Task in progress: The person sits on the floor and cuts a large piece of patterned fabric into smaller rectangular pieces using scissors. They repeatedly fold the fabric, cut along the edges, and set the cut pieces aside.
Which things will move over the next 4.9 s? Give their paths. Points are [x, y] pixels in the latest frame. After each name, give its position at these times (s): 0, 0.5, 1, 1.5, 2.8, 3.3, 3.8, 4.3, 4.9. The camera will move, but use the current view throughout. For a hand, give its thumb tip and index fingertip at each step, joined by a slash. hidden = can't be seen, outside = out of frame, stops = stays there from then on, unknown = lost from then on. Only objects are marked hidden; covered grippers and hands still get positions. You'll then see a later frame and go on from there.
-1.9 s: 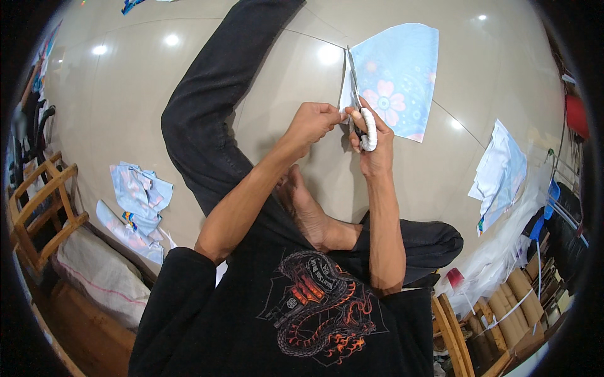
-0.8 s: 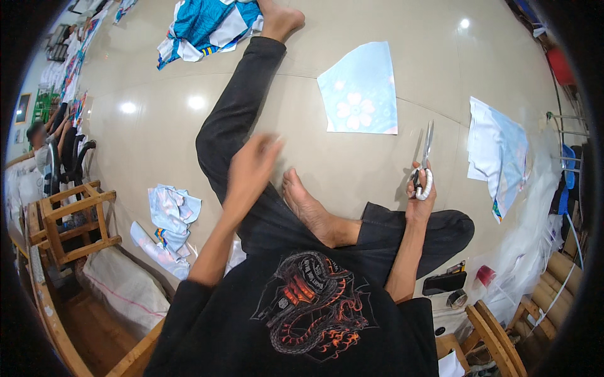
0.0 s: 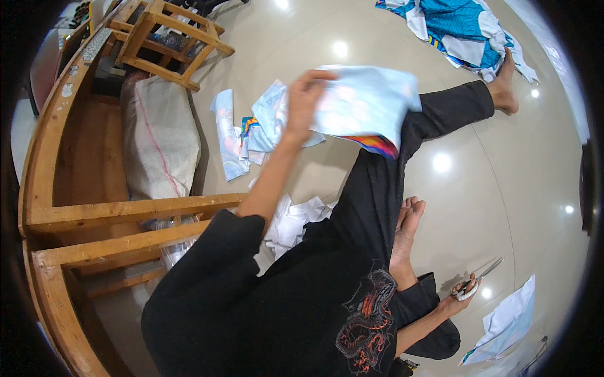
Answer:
scissors with white-wrapped handle: [477, 279] [466, 275] [473, 280] [473, 304] [470, 306] [478, 291] [497, 291] stops
light blue fabric piece with pink flower: [363, 106] [282, 118] stops
blue and white fabric with leaf print: [505, 322] [505, 322] [505, 322] [505, 322] [503, 256] [478, 194] [477, 205] [473, 203] [468, 199]
left hand: [325, 87]/[334, 77] [288, 187]/[266, 179] [354, 190]/[349, 156] [327, 260]/[344, 258] [437, 188]/[447, 177] [472, 197]/[484, 173] [478, 212]/[492, 193] [476, 203]/[487, 186] [443, 283]/[450, 281]
right hand: [473, 280]/[480, 274] [402, 218]/[419, 202] [461, 278]/[469, 277] [456, 302]/[473, 298] [500, 210]/[502, 208] [463, 287]/[479, 291] [482, 268]/[483, 271] [479, 262]/[477, 267] [477, 264]/[476, 268]

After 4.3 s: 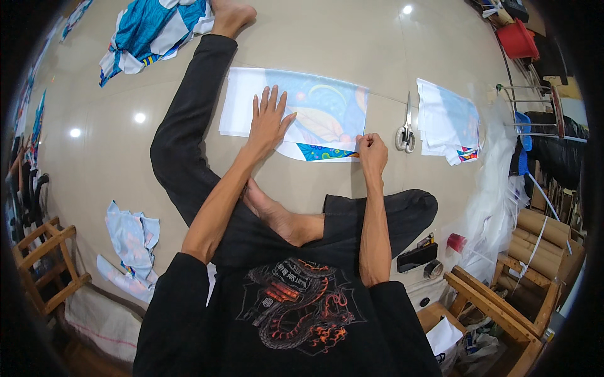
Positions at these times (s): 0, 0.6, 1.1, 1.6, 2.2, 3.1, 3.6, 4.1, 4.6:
left hand: [293, 114]/[286, 92] [344, 191]/[349, 183] [338, 187]/[343, 182] [352, 189]/[356, 186] [325, 124]/[346, 132] [245, 133]/[232, 105] [239, 132]/[235, 109] [244, 133]/[229, 108] [245, 137]/[231, 111]
right hand: [360, 137]/[364, 140] [361, 138]/[366, 141] [364, 139]/[367, 141] [364, 140]/[368, 142] [367, 124]/[363, 121] [359, 155]/[362, 138] stops

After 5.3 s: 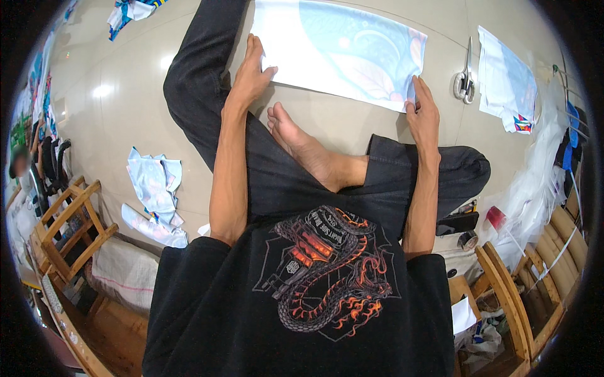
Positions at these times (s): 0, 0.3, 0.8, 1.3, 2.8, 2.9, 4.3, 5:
scissors with white-wrapped handle: [465, 75] [465, 75] [465, 75] [465, 75] [462, 86] [461, 95] [362, 101] [362, 87]
blue and white fabric with leaf print: [340, 52] [340, 52] [339, 52] [340, 54] [339, 33] stops
left hand: [274, 67]/[255, 37] [274, 67]/[255, 37] [269, 64]/[253, 36] [266, 47]/[249, 30] [345, 12]/outside [339, 17]/outside [341, 58]/[337, 69] [339, 59]/[335, 68]
right hand: [412, 102]/[416, 77] [413, 103]/[417, 77] [411, 104]/[417, 77] [433, 116]/[440, 105] [460, 90]/[464, 84] [456, 102]/[457, 88] [361, 109]/[357, 98] [360, 92]/[356, 84]

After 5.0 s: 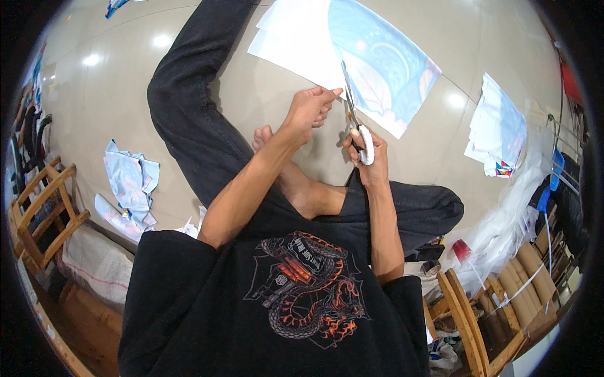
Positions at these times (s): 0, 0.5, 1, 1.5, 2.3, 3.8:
scissors with white-wrapped handle: [356, 123] [354, 118] [353, 99] [347, 81] [330, 64] [312, 23]
blue and white fabric with leaf print: [346, 58] [345, 57] [344, 54] [343, 51] [340, 47] [336, 36]
left hand: [339, 90]/[333, 98] [334, 88]/[326, 97] [327, 84]/[323, 92] [302, 76]/[304, 83] [277, 69]/[284, 70] [284, 28]/[289, 14]
right hand: [353, 131]/[350, 118] [351, 127]/[352, 113] [349, 109]/[350, 96] [344, 92]/[345, 82] [324, 72]/[330, 64] [303, 25]/[310, 26]

